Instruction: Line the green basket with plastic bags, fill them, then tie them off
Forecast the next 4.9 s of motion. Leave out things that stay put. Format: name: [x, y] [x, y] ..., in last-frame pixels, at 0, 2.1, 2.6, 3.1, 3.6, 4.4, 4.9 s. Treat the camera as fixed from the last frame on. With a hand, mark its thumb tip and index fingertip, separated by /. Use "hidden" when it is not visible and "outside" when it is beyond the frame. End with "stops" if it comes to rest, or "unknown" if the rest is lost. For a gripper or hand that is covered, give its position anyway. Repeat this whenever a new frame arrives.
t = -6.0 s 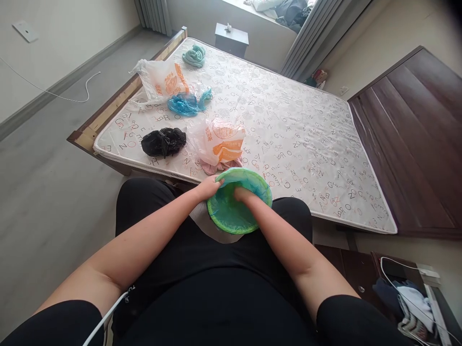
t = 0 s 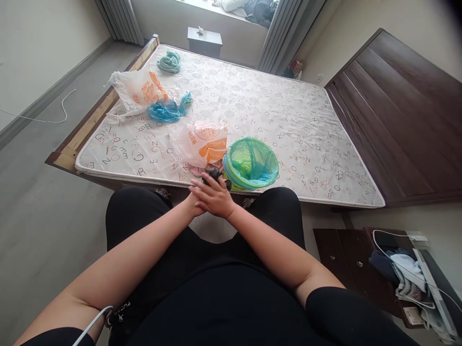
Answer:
black plastic bag: hidden [212, 181] [217, 181] [218, 183] [215, 179] [222, 186] [217, 183]

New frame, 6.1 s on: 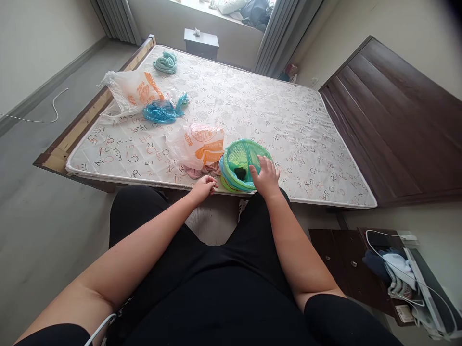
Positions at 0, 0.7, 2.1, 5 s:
white plastic bag with orange print: [198, 147] [198, 146] [204, 141] [139, 158]
left hand: [216, 183]/[215, 182] [198, 162]/[199, 155] [198, 162]/[202, 163] [178, 167]/[174, 169]
right hand: [253, 164]/[259, 156] [273, 168]/[268, 166] [195, 184]/[184, 174] unknown

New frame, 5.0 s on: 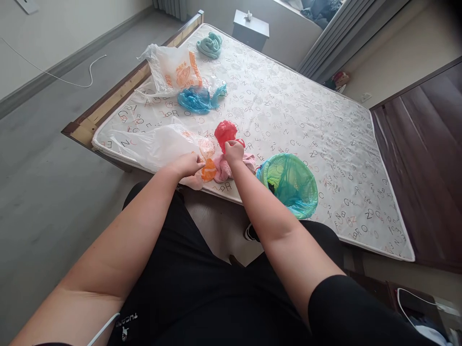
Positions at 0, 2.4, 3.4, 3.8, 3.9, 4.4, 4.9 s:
green plastic basket: [289, 186] [275, 183] [273, 183] [287, 190] [278, 186] [266, 186] [262, 185]
translucent blue bin liner: [293, 194] [281, 192] [280, 192] [293, 196] [286, 192] [275, 193] [270, 193]
black plastic bag: [271, 187] [259, 182] [253, 182] [267, 186] [265, 182] [253, 182] [250, 182]
white plastic bag with orange print: [170, 150] [192, 169] stops

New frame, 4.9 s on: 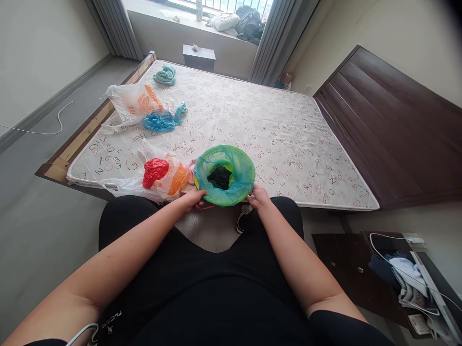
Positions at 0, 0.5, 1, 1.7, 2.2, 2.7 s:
translucent blue bin liner: [233, 181] [233, 181] [235, 182] [231, 186] [233, 184] [232, 191]
left hand: [208, 193]/[205, 192] [206, 188]/[200, 188] [206, 185]/[200, 185] [202, 175]/[200, 177] [203, 179]/[200, 180] [197, 182]/[197, 181]
right hand: [246, 182]/[249, 182] [248, 178]/[250, 179] [253, 176]/[252, 176] [247, 177]/[244, 177] [254, 178]/[253, 175] [254, 176]/[257, 175]

